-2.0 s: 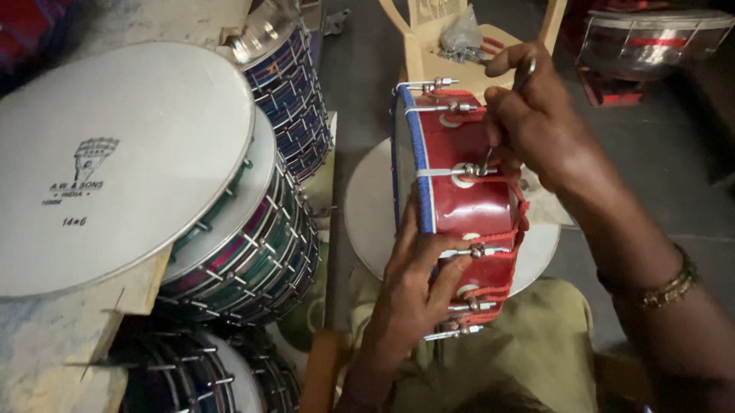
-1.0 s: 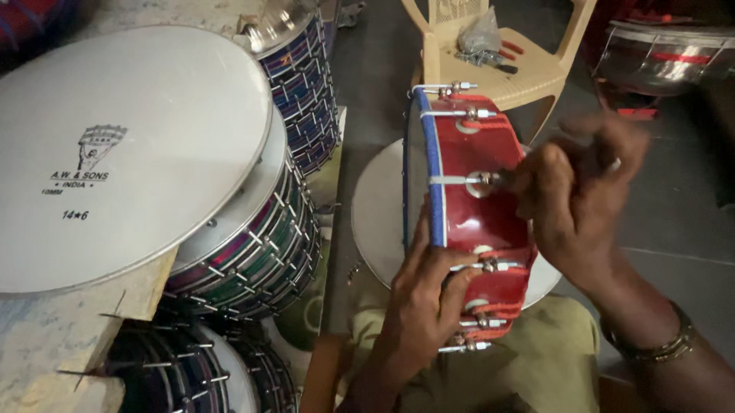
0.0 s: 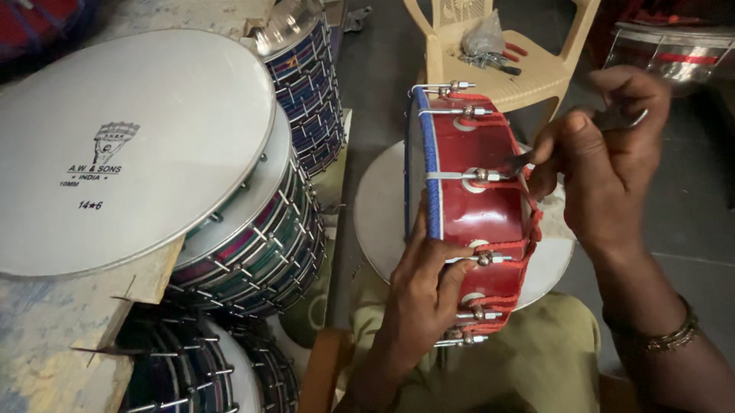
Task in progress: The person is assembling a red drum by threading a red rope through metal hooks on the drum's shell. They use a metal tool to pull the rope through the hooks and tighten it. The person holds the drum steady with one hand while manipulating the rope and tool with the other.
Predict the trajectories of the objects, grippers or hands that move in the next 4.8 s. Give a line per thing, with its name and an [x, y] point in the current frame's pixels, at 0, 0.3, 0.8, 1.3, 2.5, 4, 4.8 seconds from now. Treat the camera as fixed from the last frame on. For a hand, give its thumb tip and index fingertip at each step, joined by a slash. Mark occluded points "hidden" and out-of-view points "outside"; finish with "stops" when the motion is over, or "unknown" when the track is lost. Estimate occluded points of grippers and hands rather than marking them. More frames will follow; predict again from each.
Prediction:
red drum with blue rim: [473, 213] [471, 211] [466, 211] [465, 209] [460, 185] stops
metal wrench: [574, 140] [561, 137] [539, 182] [536, 129] [545, 192] [523, 210] [570, 174]
left hand: [468, 260]/[463, 247] [470, 261]/[463, 246] [470, 260]/[462, 249] [468, 261]/[461, 250] [441, 238]/[413, 184] [442, 223]/[413, 175] [446, 209]/[415, 160]
right hand: [575, 114]/[601, 86] [560, 111]/[583, 82] [532, 179]/[553, 155] [520, 104]/[533, 80] [556, 183]/[581, 163] [514, 224]/[534, 206] [571, 165]/[603, 141]

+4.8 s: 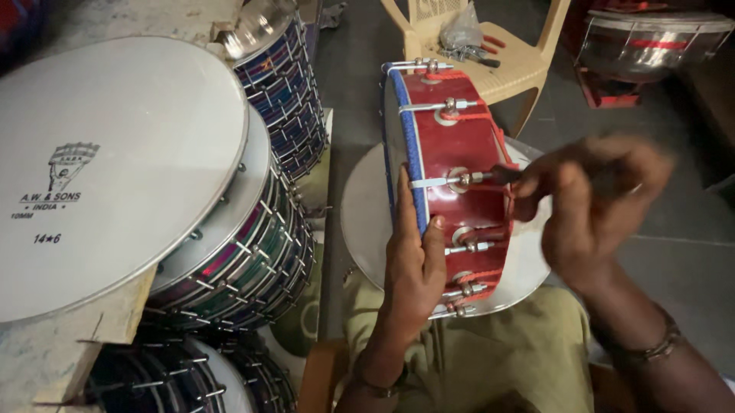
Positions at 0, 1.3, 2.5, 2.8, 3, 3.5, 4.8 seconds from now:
red drum with blue rim: [448, 189] [457, 178] [454, 167] [451, 164] [455, 167] [454, 164] [449, 169]
metal wrench: [563, 179] [543, 174] [507, 230] [523, 168] [557, 169] [533, 200] [557, 170]
left hand: [436, 218]/[401, 168] [449, 212]/[419, 159] [437, 174]/[405, 131] [437, 181]/[407, 134] [439, 180]/[409, 133] [440, 180]/[409, 133] [430, 177]/[399, 131]
right hand: [563, 170]/[595, 145] [541, 164]/[567, 153] [538, 232]/[555, 216] [521, 141]/[525, 116] [567, 151]/[586, 118] [531, 199]/[548, 177] [554, 153]/[573, 119]

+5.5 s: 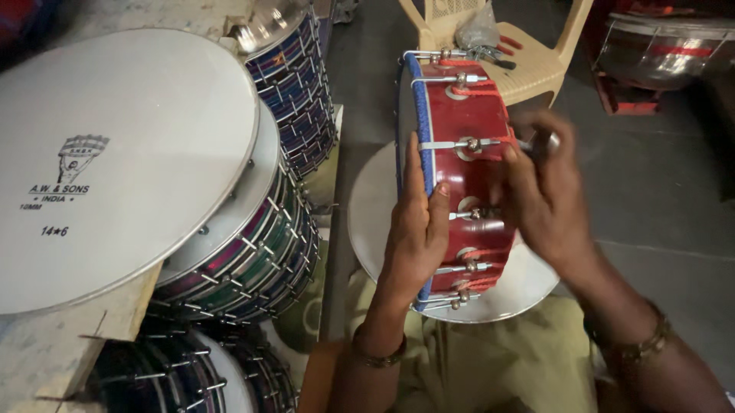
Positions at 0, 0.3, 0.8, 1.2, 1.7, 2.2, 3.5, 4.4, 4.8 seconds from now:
metal wrench: [525, 176] [589, 198] [539, 189] [599, 201] [539, 189] [559, 219] [540, 183] [540, 179] [594, 187]
right hand: [513, 152]/[521, 125] [595, 185]/[624, 152] [532, 167]/[545, 145] [609, 192]/[643, 167] [534, 174]/[550, 156] [555, 208]/[581, 196] [533, 160]/[545, 147] [534, 154]/[547, 144] [591, 166]/[614, 142]

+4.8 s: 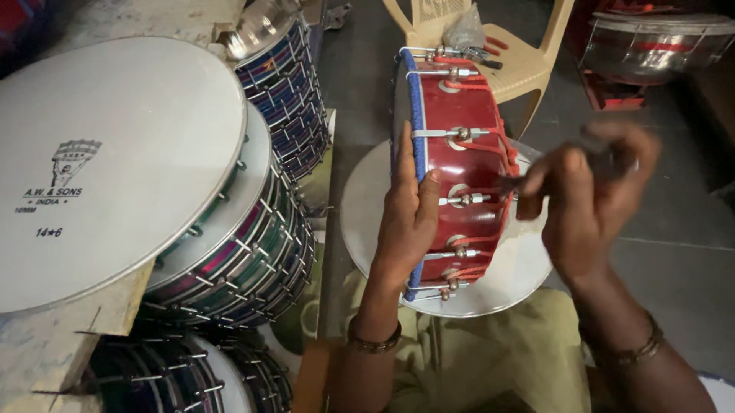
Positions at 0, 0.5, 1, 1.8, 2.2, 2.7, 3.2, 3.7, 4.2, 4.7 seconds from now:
red drum with blue rim: [455, 174] [450, 167] [452, 173] [447, 168] [450, 168] [449, 199] [441, 210] [439, 199] [445, 204] [447, 206]
metal wrench: [567, 174] [525, 175] [556, 181] [516, 148] [557, 141] [635, 206] [498, 204] [506, 152] [531, 210] [533, 136]
left hand: [433, 170]/[402, 123] [430, 167]/[402, 122] [426, 172]/[399, 123] [428, 170]/[396, 123] [452, 242]/[436, 226] [428, 198]/[418, 195] [423, 196]/[415, 180] [401, 220]/[375, 164] [412, 228]/[387, 169] [413, 231]/[390, 173]
right hand: [563, 154]/[584, 131] [520, 155]/[536, 141] [551, 165]/[569, 144] [505, 123]/[515, 105] [564, 117]/[585, 96] [657, 190]/[679, 171] [503, 203]/[528, 186] [500, 142]/[512, 116] [532, 194]/[567, 170] [540, 111]/[556, 83]

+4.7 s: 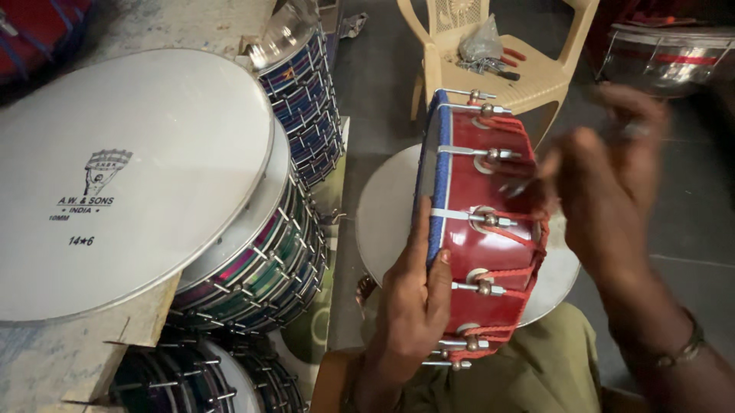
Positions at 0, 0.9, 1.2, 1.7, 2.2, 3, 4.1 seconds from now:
metal wrench: [571, 159] [580, 253] [546, 172] [561, 180] [556, 211] [533, 170] [566, 198]
right hand: [580, 134]/[597, 106] [566, 231]/[595, 206] [546, 144]/[550, 118] [556, 160]/[575, 129] [555, 192]/[589, 159] [541, 133]/[540, 106] [567, 183]/[588, 161]

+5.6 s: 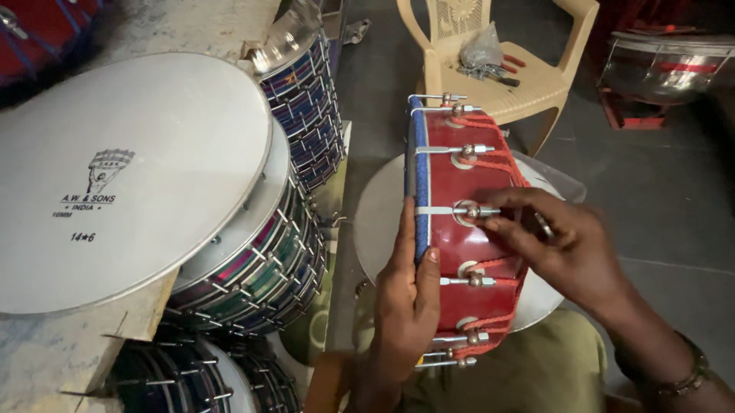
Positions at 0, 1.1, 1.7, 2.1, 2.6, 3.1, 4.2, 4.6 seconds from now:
metal wrench: [537, 220] [644, 194] [548, 232] [548, 178] [544, 230] [551, 165] [526, 241] [558, 178]
left hand: [430, 249]/[407, 198] [428, 237]/[402, 184] [433, 240]/[406, 187] [439, 244]/[416, 189] [444, 247]/[421, 195] [446, 246]/[427, 193] [446, 249]/[429, 196] [450, 240]/[431, 186]
right hand: [494, 227]/[486, 201] [583, 193]/[580, 146] [544, 230]/[574, 230] [545, 158]/[561, 146] [545, 223]/[552, 230] [551, 131]/[558, 113] [523, 279]/[545, 277] [553, 156]/[575, 139]

